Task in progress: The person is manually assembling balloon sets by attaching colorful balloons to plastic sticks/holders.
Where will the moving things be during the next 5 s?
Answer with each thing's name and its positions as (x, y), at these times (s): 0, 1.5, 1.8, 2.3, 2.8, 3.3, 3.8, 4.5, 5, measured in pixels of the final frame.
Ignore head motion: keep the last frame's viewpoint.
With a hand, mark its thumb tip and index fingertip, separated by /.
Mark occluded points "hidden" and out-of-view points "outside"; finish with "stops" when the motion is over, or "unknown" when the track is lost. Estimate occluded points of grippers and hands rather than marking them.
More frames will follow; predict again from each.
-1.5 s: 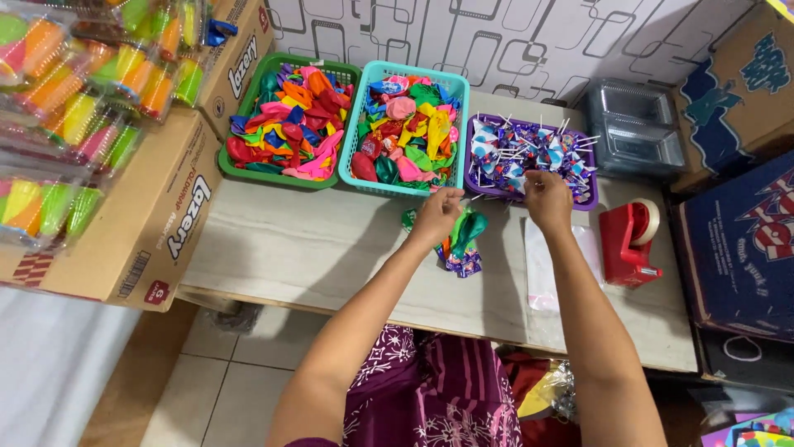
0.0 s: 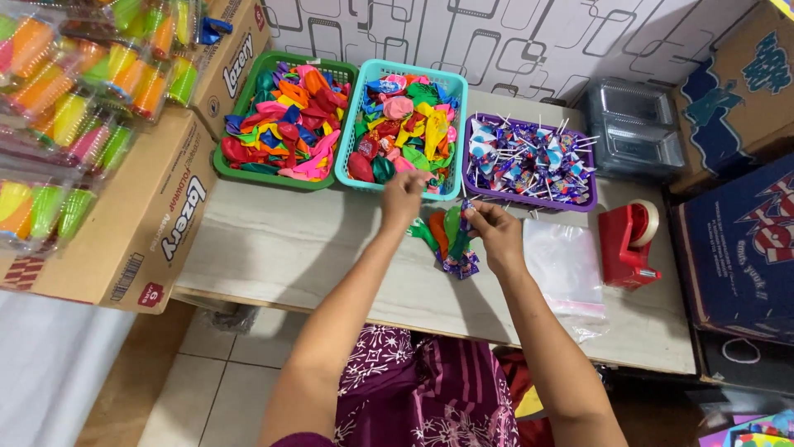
light green balloon: (416, 158) (414, 166) (418, 173) (437, 199) (372, 176) (371, 200) (367, 202) (412, 198) (418, 207)
purple-wrapped stick holder: (469, 212) (459, 166) (456, 178) (452, 180) (412, 240) (393, 239) (392, 237) (416, 243) (424, 252)
left hand: (423, 182)/(425, 178) (404, 135)/(403, 146) (418, 163)/(413, 155) (436, 213)/(438, 207) (385, 180)/(380, 177) (389, 213)/(384, 195) (387, 218)/(381, 198) (407, 234)/(409, 226) (413, 235)/(415, 239)
right hand: (467, 211)/(470, 206) (459, 154)/(463, 153) (452, 165)/(453, 164) (451, 175)/(452, 170) (412, 239)/(416, 230) (392, 238)/(396, 225) (390, 236)/(398, 216) (423, 233)/(425, 231) (429, 240)/(430, 235)

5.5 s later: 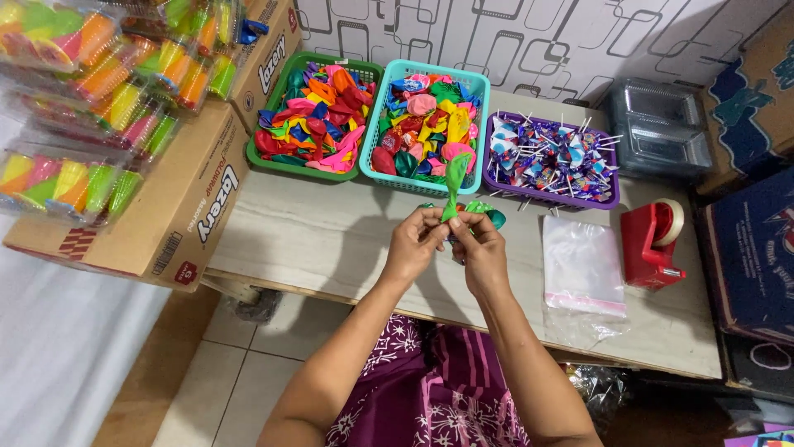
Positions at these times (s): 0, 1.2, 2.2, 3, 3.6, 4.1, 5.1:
light green balloon: (457, 178) (481, 209) (475, 212) stops
pink balloon: (455, 151) (455, 151) (455, 151) (466, 146) (477, 197) (462, 210) (438, 207)
purple-wrapped stick holder: (448, 232) (474, 246) (478, 240) (478, 240) hidden hidden hidden
purple-wrapped stick holder: hidden hidden (536, 158) (539, 176) (499, 188) (499, 188) (457, 236)
left hand: (448, 227)/(446, 213) (469, 239)/(471, 228) (459, 172)/(467, 160) (464, 137)/(466, 137) (481, 199)/(474, 176) (457, 216)/(461, 203) (444, 215)/(442, 190)
right hand: (456, 220)/(458, 219) (481, 239)/(485, 231) (533, 162)/(543, 155) (530, 176)/(543, 165) (487, 186)/(486, 190) (490, 201)/(491, 198) (456, 255)/(462, 230)

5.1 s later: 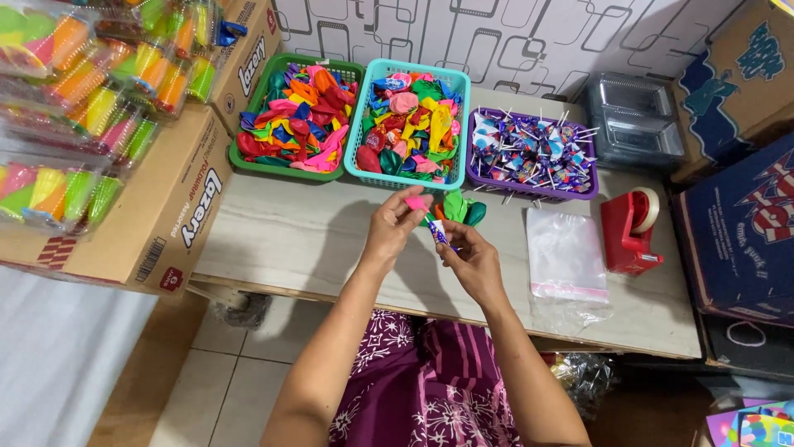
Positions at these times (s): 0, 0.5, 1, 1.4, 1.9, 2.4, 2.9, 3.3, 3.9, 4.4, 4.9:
pink balloon: (418, 204) (420, 206) (417, 204) (414, 197) (429, 209) (432, 202) (425, 208) (437, 197) (459, 193) (454, 189) (448, 195)
purple-wrapped stick holder: (438, 231) (435, 232) (442, 234) (444, 235) (450, 239) (447, 240) (449, 245) (446, 243) (449, 242) (443, 232) (445, 241)
left hand: (424, 211)/(421, 186) (429, 215)/(423, 184) (431, 220)/(421, 188) (433, 220)/(420, 184) (441, 228)/(425, 184) (428, 221)/(423, 217) (428, 214)/(429, 223) (438, 231)/(439, 227) (444, 236)/(445, 235) (442, 236)/(438, 222) (438, 232)/(436, 226)
right hand: (437, 250)/(443, 225) (435, 245)/(438, 226) (439, 238)/(439, 229) (438, 236)/(440, 227) (440, 235)/(448, 225) (445, 235)/(449, 226) (439, 243)/(445, 236) (447, 237)/(448, 230) (457, 232)/(457, 230) stops

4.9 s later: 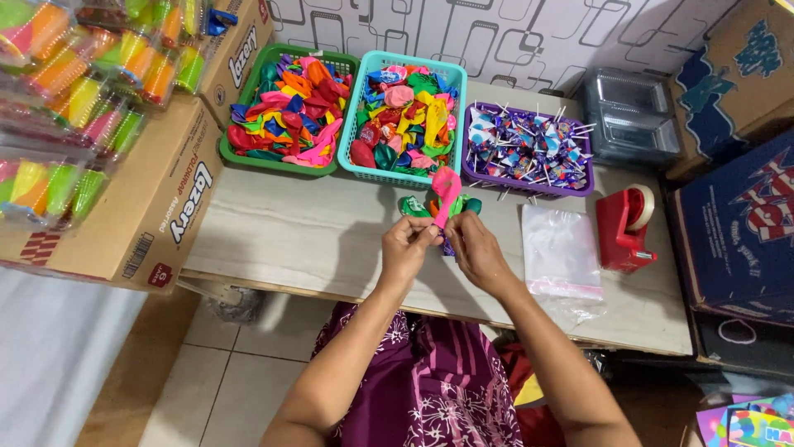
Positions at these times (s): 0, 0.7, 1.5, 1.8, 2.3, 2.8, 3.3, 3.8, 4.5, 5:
pink balloon: (445, 191) (455, 208) (440, 211) stops
dark green balloon: (385, 156) (385, 156) (385, 156) (385, 156) (385, 156) (388, 141) (414, 181) (427, 238) (434, 210) (416, 195)
purple-wrapped stick holder: hidden hidden (503, 144) (471, 154) (447, 192) (452, 195) (438, 207) (440, 229) (445, 252) (446, 279)
left hand: (435, 228)/(433, 223) (442, 243)/(441, 225) (456, 180)/(463, 166) (459, 162)/(467, 149) (428, 181)/(432, 179) (391, 140)/(387, 138) (418, 162)/(419, 163) (428, 217)/(434, 225) (427, 216)/(421, 218) (428, 208)/(407, 193)
right hand: (450, 229)/(450, 230) (459, 244)/(463, 237) (494, 144)/(499, 141) (469, 163)/(471, 157) (448, 194)/(450, 184) (456, 188)/(451, 185) (439, 201)/(436, 196) (439, 231)/(438, 229) (446, 255)/(444, 250) (447, 275)/(443, 264)

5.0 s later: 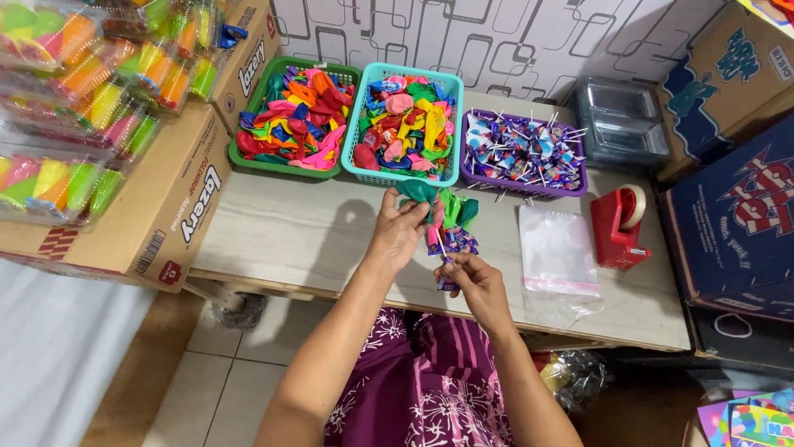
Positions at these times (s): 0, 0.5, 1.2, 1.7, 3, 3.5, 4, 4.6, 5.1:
dark green balloon: (417, 192) (422, 199) (431, 202) (431, 202) (455, 200) (462, 188) (455, 186) (462, 198) (465, 199)
purple-wrapped stick holder: (447, 271) (442, 261) (450, 244) (446, 245) (452, 247) (451, 240) (445, 223) (455, 238) (460, 232)
left hand: (429, 203)/(408, 189) (438, 218)/(417, 192) (446, 236)/(429, 192) (444, 235)/(427, 190) (446, 233)/(448, 233) (450, 233)/(441, 220) (441, 225)/(435, 221) (450, 229)/(447, 226) (449, 225)/(457, 211)
right hand: (447, 266)/(443, 257) (443, 256)/(441, 245) (444, 247)/(453, 231) (441, 255)/(451, 227) (464, 236)/(463, 237) (460, 225)/(459, 230) (451, 214)/(447, 212) (461, 232)/(465, 226) (467, 232)/(465, 221)

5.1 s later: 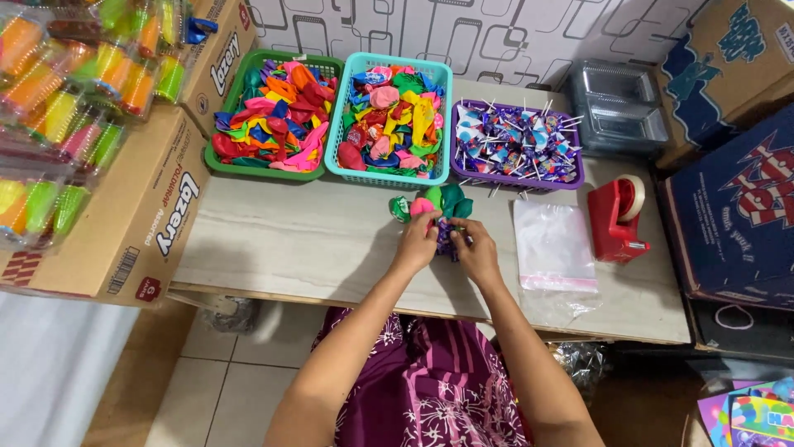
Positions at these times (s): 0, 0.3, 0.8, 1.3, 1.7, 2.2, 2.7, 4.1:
light green balloon: hidden hidden (423, 148) (423, 148) (423, 148) (423, 148) (423, 148) (435, 195)
purple-wrapped stick holder: hidden hidden (540, 134) (542, 133) (479, 163) (438, 193) (445, 189) (445, 222)
left hand: (436, 227)/(443, 213) (446, 208)/(455, 188) (488, 158)/(500, 140) (481, 166)/(485, 152) (466, 165)/(467, 159) (432, 192)/(437, 186) (410, 151)/(421, 140) (445, 207)/(437, 180)
right hand: (454, 235)/(452, 223) (483, 213)/(481, 202) (538, 147)/(542, 136) (537, 137)/(538, 134) (478, 172)/(490, 159) (439, 197)/(441, 191) (448, 176)/(443, 182) (450, 224)/(452, 215)

